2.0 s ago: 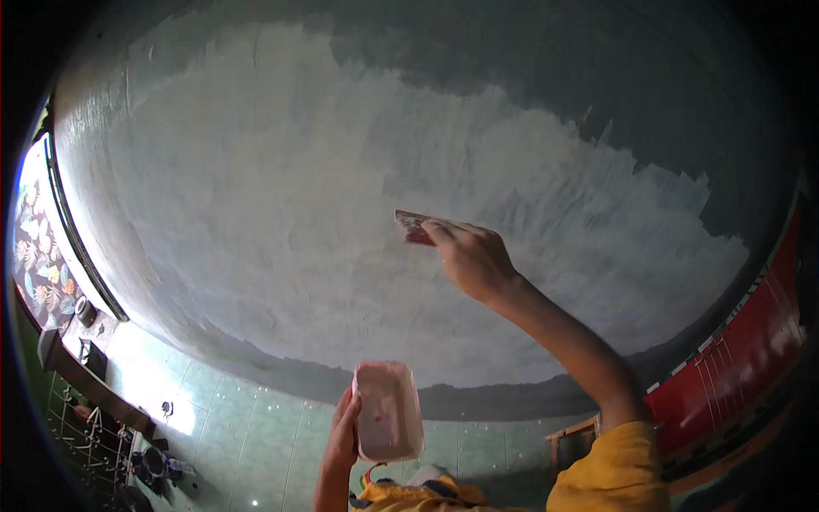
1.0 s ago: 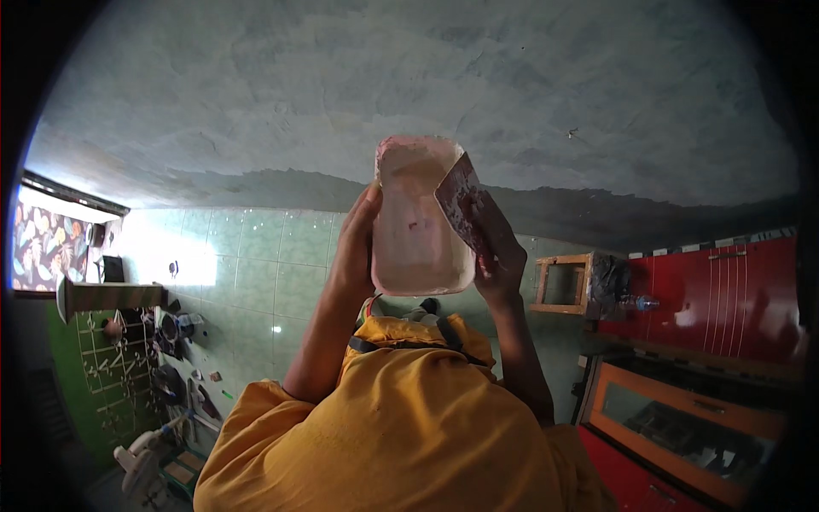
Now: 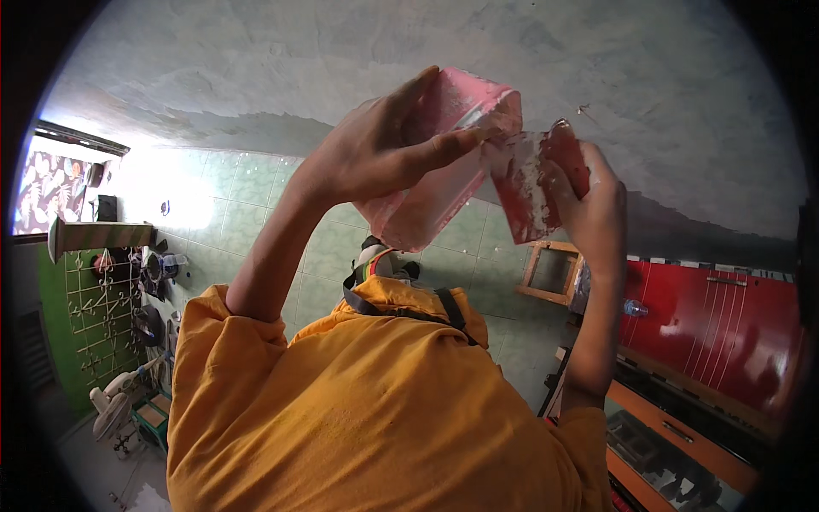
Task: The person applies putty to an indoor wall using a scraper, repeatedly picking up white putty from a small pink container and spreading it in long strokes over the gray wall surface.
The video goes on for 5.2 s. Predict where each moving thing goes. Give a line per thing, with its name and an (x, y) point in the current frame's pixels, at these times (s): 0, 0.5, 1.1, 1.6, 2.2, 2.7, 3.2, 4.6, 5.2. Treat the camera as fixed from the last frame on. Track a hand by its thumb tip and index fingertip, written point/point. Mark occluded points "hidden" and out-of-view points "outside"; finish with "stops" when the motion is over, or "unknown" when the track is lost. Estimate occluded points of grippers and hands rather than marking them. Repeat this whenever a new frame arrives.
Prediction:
pink plastic putty container: (442, 166) (418, 149) (399, 123) (394, 119) (393, 120) (388, 120) (388, 115) (466, 164) hidden
red putty scraper: (537, 182) (499, 174) (435, 184) (426, 194) (430, 111) (389, 103) (403, 108) hidden hidden
left hand: (472, 140)/(424, 73) (454, 123)/(430, 82) (423, 88)/(403, 66) (411, 78)/(404, 67) (357, 93)/(367, 78) (340, 112)/(364, 89) (340, 106)/(352, 84) (418, 141)/(425, 109) unknown
right hand: (548, 161)/(563, 147) (508, 149)/(517, 138) (442, 162)/(453, 141) (432, 172)/(443, 159) (438, 112)/(455, 101) (389, 119)/(400, 85) (416, 97)/(425, 99) unknown

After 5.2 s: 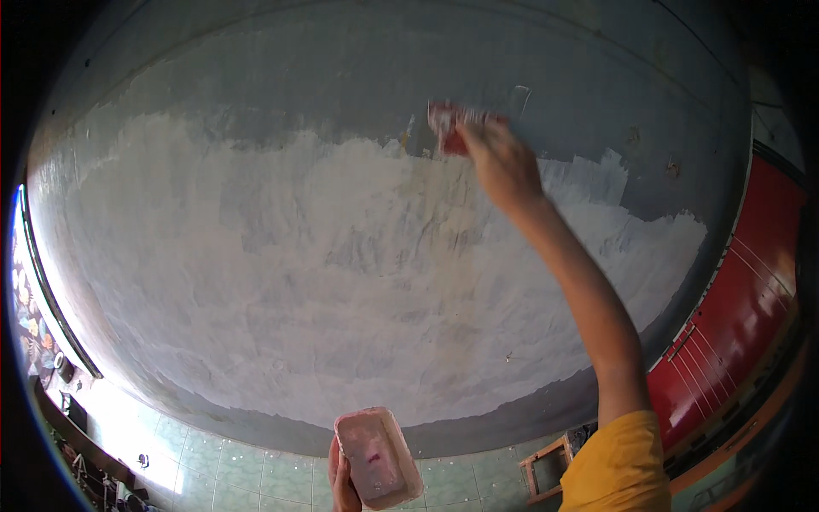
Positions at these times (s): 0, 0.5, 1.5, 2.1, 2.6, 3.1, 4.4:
pink plastic putty container: hidden hidden (351, 460) (351, 461) (344, 465) (342, 464) (363, 449)
red putty scraper: (458, 127) (451, 115) (427, 151) (413, 223) (394, 236) (404, 227) (508, 79)
right hand: (476, 141)/(460, 121) (464, 128)/(445, 108) (438, 162)/(428, 143) (429, 239)/(414, 213) (415, 228)/(403, 215) (422, 227)/(412, 215) (530, 97)/(515, 70)

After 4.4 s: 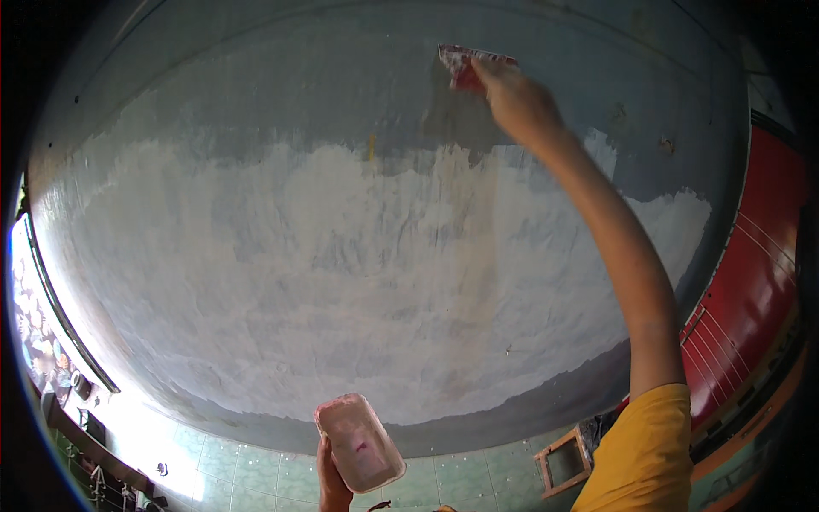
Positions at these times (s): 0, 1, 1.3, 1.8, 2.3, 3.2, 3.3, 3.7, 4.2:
pink plastic putty container: (360, 443) (386, 457) (385, 455) (386, 461) (366, 458) (356, 456) (362, 455) (395, 452) (415, 461)
red putty scraper: (471, 68) (497, 56) (466, 193) (447, 187) (418, 165) (509, 86) (488, 152) (484, 68) (489, 103)
left hand: (321, 433)/(341, 420) (352, 448)/(370, 432) (347, 446)/(366, 433) (349, 454)/(367, 440) (330, 451)/(347, 441) (323, 446)/(343, 433) (327, 444)/(345, 431) (360, 444)/(375, 433) (382, 459)/(393, 446)
right hand: (496, 82)/(477, 58) (520, 74)/(503, 60) (490, 189)/(475, 174) (459, 195)/(447, 181) (434, 174)/(419, 161) (526, 103)/(512, 83) (503, 172)/(495, 152) (515, 81)/(497, 69) (518, 124)/(501, 105)

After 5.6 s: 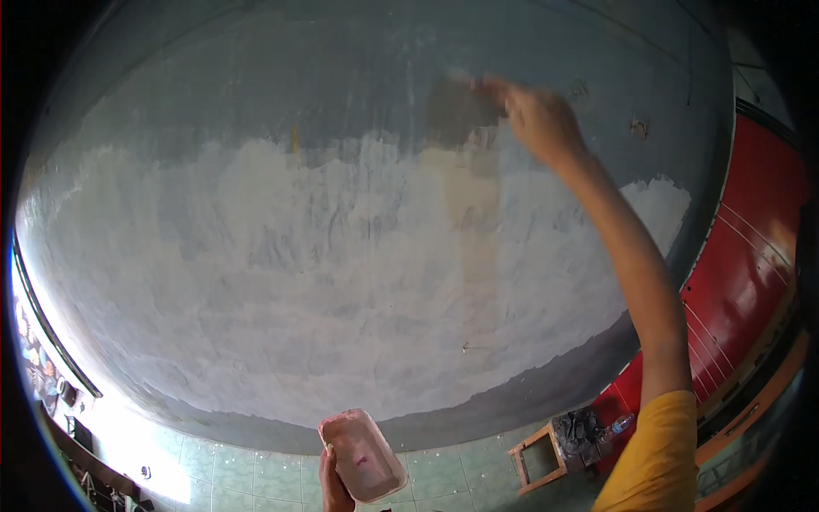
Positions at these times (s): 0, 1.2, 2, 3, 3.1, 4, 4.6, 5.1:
pink plastic putty container: (362, 456) (463, 438) (507, 443) (491, 435) (488, 435) (459, 429) (470, 432) (467, 433)
red putty scraper: (476, 86) (537, 373) (532, 424) (547, 389) (545, 394) (528, 415) (589, 109) (566, 101)
left hand: (329, 445)/(350, 430) (427, 430)/(432, 414) (476, 438)/(478, 425) (502, 406)/(459, 394) (503, 406)/(460, 391) (445, 407)/(444, 407) (451, 408)/(457, 407) (448, 412)/(454, 409)
right hand: (500, 97)/(487, 83) (548, 382)/(540, 375) (532, 430)/(524, 417) (549, 378)/(549, 362) (546, 384)/(545, 366) (537, 404)/(522, 391) (600, 128)/(593, 107) (591, 117)/(580, 103)

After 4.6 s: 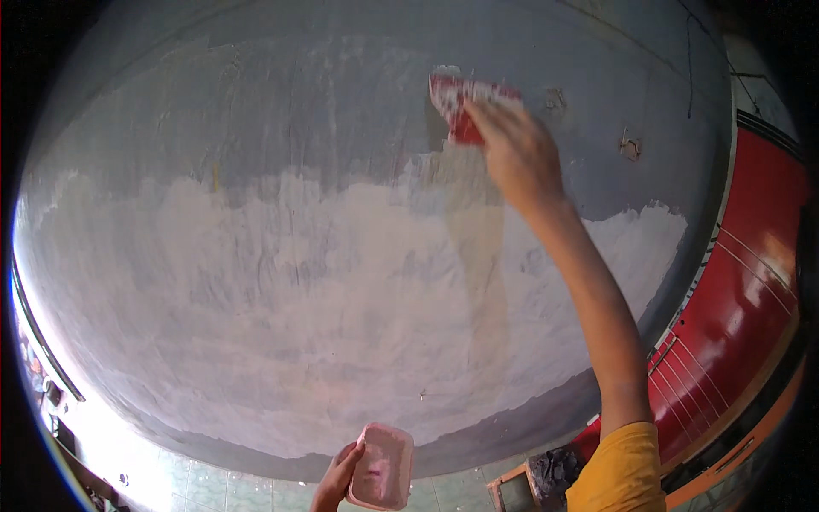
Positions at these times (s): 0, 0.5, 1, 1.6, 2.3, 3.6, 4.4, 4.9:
pink plastic putty container: (381, 467) (378, 468) (376, 471) (365, 479) (374, 474) (365, 486) (366, 482) (373, 467)
red putty scraper: (466, 106) (432, 102) (433, 143) (401, 215) (471, 74) (409, 193) (436, 207) (418, 276)
left hand: (358, 441)/(372, 440) (354, 444)/(368, 442) (351, 449)/(363, 445) (340, 456)/(353, 451) (345, 453)/(360, 450) (336, 467)/(350, 464) (336, 464)/(349, 460) (339, 455)/(355, 447)
right hand: (486, 127)/(471, 103) (465, 115)/(452, 101) (457, 165)/(439, 141) (426, 212)/(402, 203) (501, 88)/(483, 69) (437, 192)/(421, 180) (463, 215)/(435, 202) (442, 283)/(433, 267)

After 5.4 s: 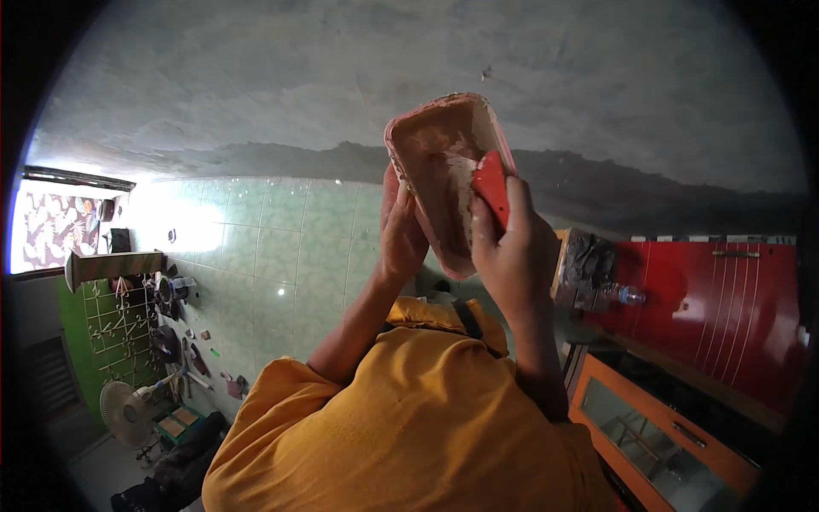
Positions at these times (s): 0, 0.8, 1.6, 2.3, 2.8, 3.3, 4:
pink plastic putty container: (445, 179) (436, 199) (391, 194) (324, 195) (319, 207) (338, 191) (350, 185)
red putty scraper: (476, 189) (482, 203) (482, 164) (456, 152) (426, 178) (379, 244) hidden
left hand: (401, 182)/(412, 146) (398, 188)/(405, 164) (338, 169)/(369, 155) (272, 166)/(307, 149) (301, 161)/(319, 141) (322, 145)/(342, 150) (321, 152)/(346, 152)
right hand: (477, 196)/(494, 171) (498, 188)/(496, 186) (491, 189)/(491, 174) (480, 152)/(478, 144) (423, 155)/(438, 134) (375, 220)/(382, 205) unknown

